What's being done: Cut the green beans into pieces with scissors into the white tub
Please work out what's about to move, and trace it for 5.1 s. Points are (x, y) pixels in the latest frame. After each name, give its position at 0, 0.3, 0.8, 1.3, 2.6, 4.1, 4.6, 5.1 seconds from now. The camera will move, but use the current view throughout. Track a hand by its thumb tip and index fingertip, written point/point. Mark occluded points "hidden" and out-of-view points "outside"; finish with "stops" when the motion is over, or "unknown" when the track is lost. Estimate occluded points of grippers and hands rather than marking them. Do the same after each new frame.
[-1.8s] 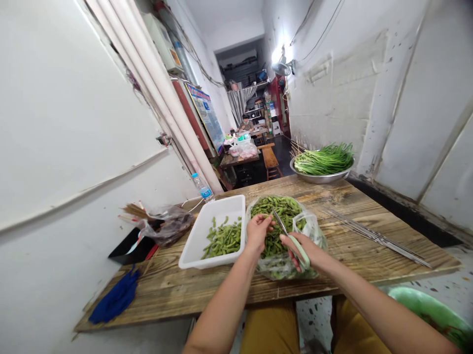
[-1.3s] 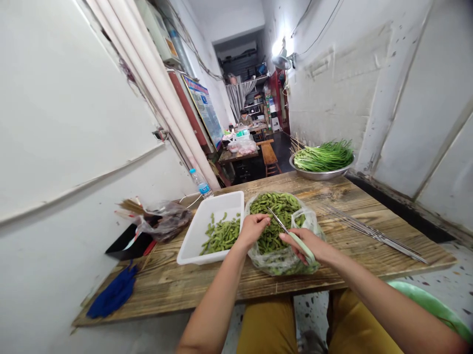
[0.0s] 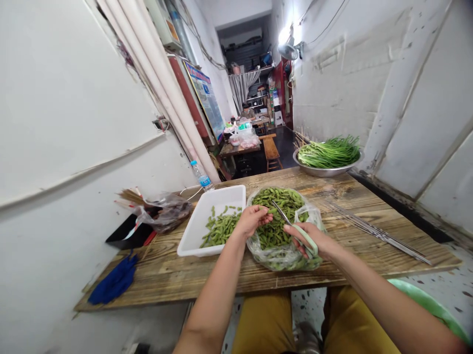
green bean pod: (268, 213) (267, 214) (267, 211) (269, 217) (270, 211) (270, 216) (239, 211) hidden
left hand: (271, 209)/(269, 211) (272, 210)/(269, 213) (271, 209)/(271, 214) (270, 213)/(272, 218) (277, 210)/(272, 214) (273, 211)/(270, 211) (246, 214)/(246, 209) (267, 197)/(271, 199)
right hand: (282, 226)/(293, 239) (283, 230)/(297, 242) (284, 230)/(294, 241) (279, 232)/(293, 242) (282, 227)/(284, 240) (280, 224)/(280, 236) (286, 225)/(285, 239) (292, 223)/(286, 236)

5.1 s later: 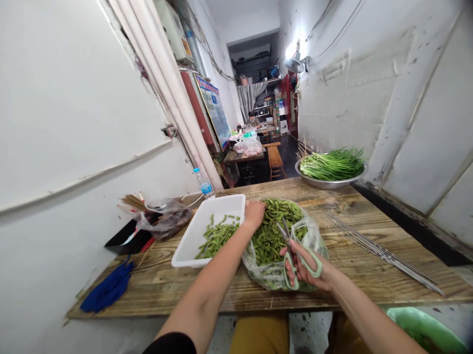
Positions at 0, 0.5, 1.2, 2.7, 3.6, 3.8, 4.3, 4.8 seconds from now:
scissors with pale green handles: (293, 249) (281, 255) (282, 255) (295, 243) (287, 250) (286, 248) (290, 248) (287, 251)
green bean pod: hidden hidden hidden (267, 207) (267, 229) (264, 230) (269, 230) (269, 236)
left hand: (265, 209)/(269, 211) (266, 225)/(262, 224) (265, 231)/(262, 230) (267, 209)/(270, 208) (268, 228)/(268, 228) (267, 227)/(265, 227) (271, 226)/(272, 230) (269, 233)/(274, 244)
right hand: (288, 240)/(282, 254) (271, 247)/(272, 259) (270, 252)/(278, 265) (289, 237)/(285, 249) (275, 247)/(283, 261) (276, 249)/(285, 261) (279, 250)/(283, 257) (277, 259)/(283, 262)

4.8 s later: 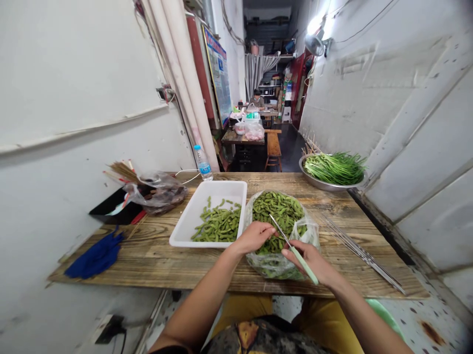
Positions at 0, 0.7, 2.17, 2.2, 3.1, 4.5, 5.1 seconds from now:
green bean pod: hidden hidden (274, 227) (274, 227) (279, 235) (276, 223) (275, 227)
left hand: (276, 228)/(277, 238) (247, 212)/(249, 206) (277, 227)/(277, 231) (277, 227)/(277, 231) (281, 227)/(275, 228) (277, 223)/(276, 221) (279, 224)/(276, 228)
right hand: (282, 254)/(286, 256) (285, 245)/(286, 254) (287, 252)/(292, 255) (287, 252)/(293, 255) (281, 240)/(283, 250) (282, 240)/(285, 251) (279, 244)/(284, 253)

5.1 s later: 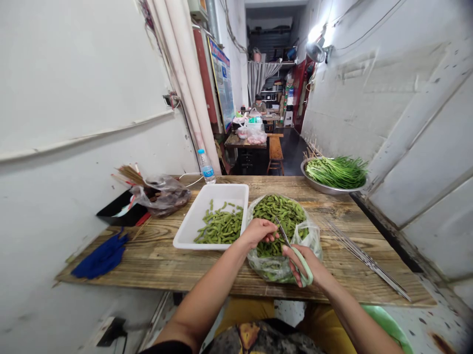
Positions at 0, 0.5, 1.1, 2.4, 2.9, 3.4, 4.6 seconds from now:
green bean pod: (276, 230) (274, 226) (238, 207) hidden hidden hidden hidden
left hand: (281, 227)/(278, 231) (275, 217)/(270, 219) (244, 210)/(242, 204) (281, 226)/(279, 227) (277, 220)/(270, 220) (280, 221)/(271, 224) (260, 212)/(261, 216)
right hand: (280, 247)/(286, 257) (281, 244)/(285, 255) (287, 239)/(283, 250) (286, 241)/(286, 252) (285, 242)/(285, 253) (283, 243)/(286, 254) (286, 245)/(282, 255)

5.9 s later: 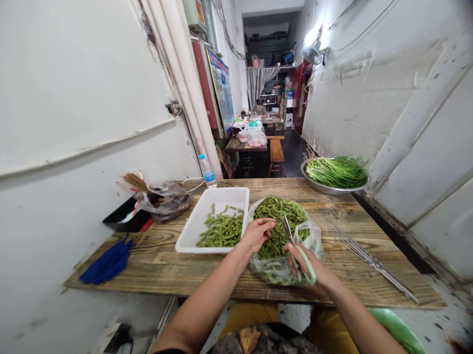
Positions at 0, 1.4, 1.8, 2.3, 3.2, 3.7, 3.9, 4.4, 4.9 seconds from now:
green bean pod: hidden hidden hidden (274, 226) (271, 226) (270, 225) (266, 221) (272, 230) (237, 214)
left hand: (278, 223)/(275, 222) (260, 213)/(262, 218) (268, 210)/(270, 213) (277, 223)/(275, 222) (273, 222)/(268, 222) (272, 224)/(271, 220) (269, 223)/(270, 215) (276, 229)/(272, 228) (242, 219)/(243, 213)
right hand: (286, 245)/(288, 255) (287, 243)/(282, 253) (288, 243)/(283, 252) (283, 244)/(286, 255) (279, 245)/(283, 254) (281, 247)/(285, 258) (280, 249)/(284, 260) (277, 248)/(281, 259) (281, 244)/(280, 253)

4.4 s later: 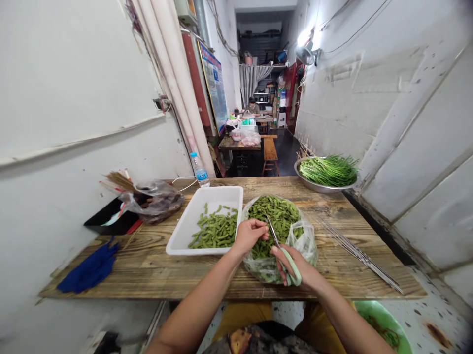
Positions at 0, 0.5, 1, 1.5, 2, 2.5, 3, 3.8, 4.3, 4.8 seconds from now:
green bean pod: (266, 229) (231, 214) hidden hidden hidden hidden hidden hidden hidden hidden
green bean pod: hidden hidden hidden (269, 224) (271, 229) (268, 224) (241, 213) hidden hidden hidden
left hand: (270, 228)/(266, 227) (236, 218)/(237, 212) (261, 216)/(263, 221) (270, 223)/(272, 228) (275, 227)/(273, 234) (269, 219)/(264, 222) (246, 216)/(246, 213) (268, 215)/(268, 216) (272, 225)/(273, 229) unknown
right hand: (271, 247)/(275, 258) (276, 242)/(275, 252) (283, 245)/(279, 254) (278, 244)/(279, 254) (274, 246)/(279, 255) (278, 243)/(274, 252) (278, 241)/(275, 251) (282, 241)/(278, 251) (278, 243)/(279, 253) (277, 247)/(282, 259)

